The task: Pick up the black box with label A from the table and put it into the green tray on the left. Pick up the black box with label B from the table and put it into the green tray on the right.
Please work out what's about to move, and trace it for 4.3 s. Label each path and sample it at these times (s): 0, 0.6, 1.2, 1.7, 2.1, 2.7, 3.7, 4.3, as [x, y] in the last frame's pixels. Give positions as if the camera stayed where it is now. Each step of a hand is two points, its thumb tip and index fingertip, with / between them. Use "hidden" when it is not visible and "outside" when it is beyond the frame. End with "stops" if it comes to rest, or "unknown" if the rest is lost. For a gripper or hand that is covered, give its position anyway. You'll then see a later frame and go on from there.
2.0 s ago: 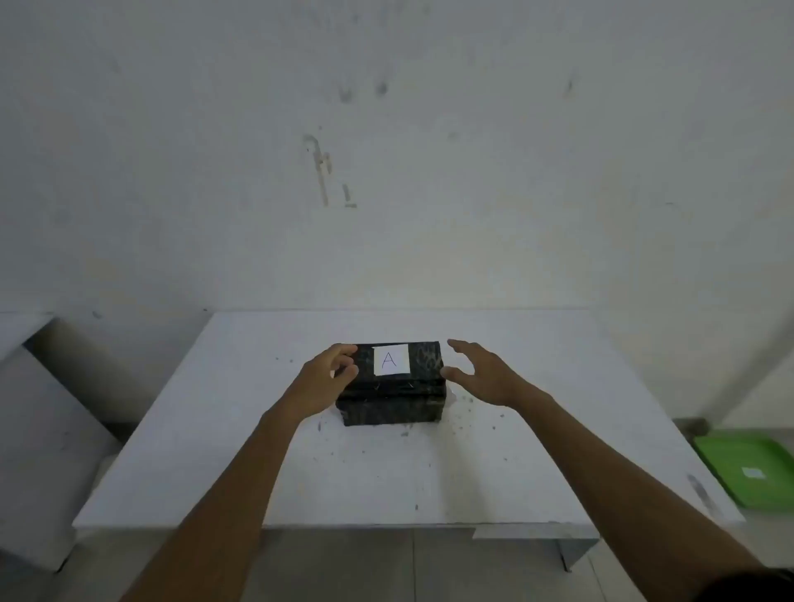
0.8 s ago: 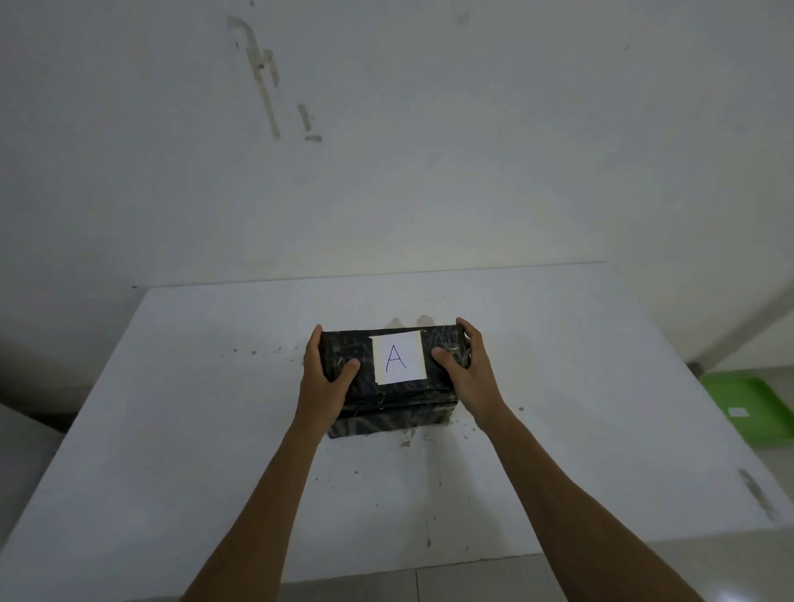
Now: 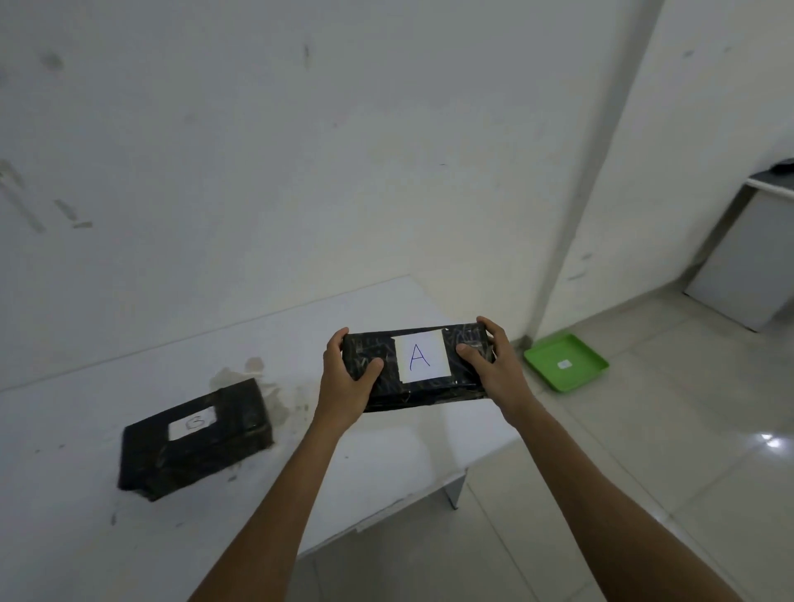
black box labeled A: [417, 365] [524, 288] [525, 259] [493, 306] [474, 368] [469, 396] [481, 381] [481, 381]
left hand: [379, 358]/[347, 329] [497, 284]/[467, 266] [508, 255]/[480, 247] [476, 307]/[456, 301] [461, 368]/[444, 362] [457, 399]/[439, 392] [461, 311]/[441, 305] [352, 430]/[322, 420]
right hand: [459, 344]/[476, 318] [554, 272]/[562, 256] [542, 247]/[543, 236] [507, 293]/[507, 284] [486, 358]/[488, 348] [481, 385]/[483, 375] [478, 296]/[460, 287] [395, 368]/[368, 346]

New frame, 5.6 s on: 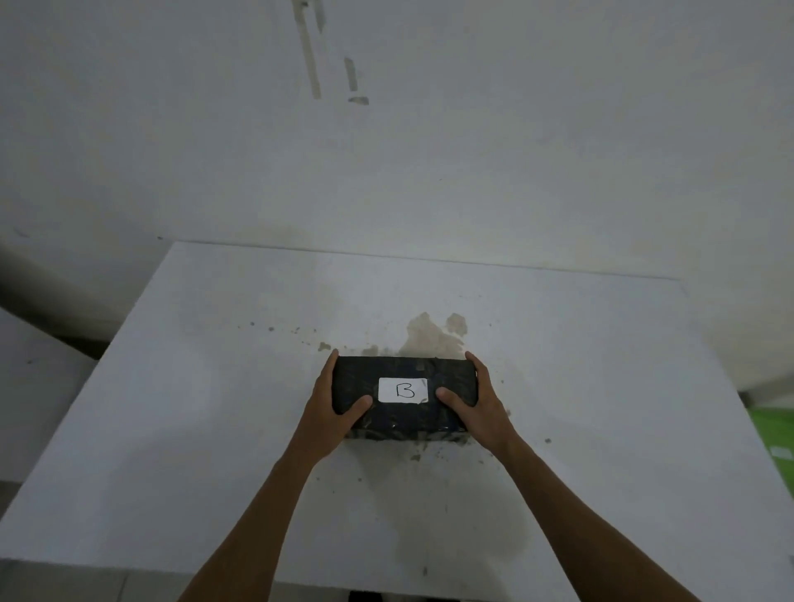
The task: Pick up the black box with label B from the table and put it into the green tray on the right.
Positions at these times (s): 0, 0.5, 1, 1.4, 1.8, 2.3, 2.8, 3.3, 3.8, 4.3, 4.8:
black box labeled B: [404, 397] [434, 407] [634, 481] outside outside outside outside outside outside outside [793, 448]
left hand: [368, 395]/[335, 352] [393, 391]/[370, 346] [605, 450]/[579, 391] outside outside outside outside outside outside outside/[777, 424] [793, 447]/[760, 427]
right hand: [438, 389]/[465, 354] [474, 401]/[499, 374] [708, 502]/[739, 478] outside outside outside outside outside outside outside outside

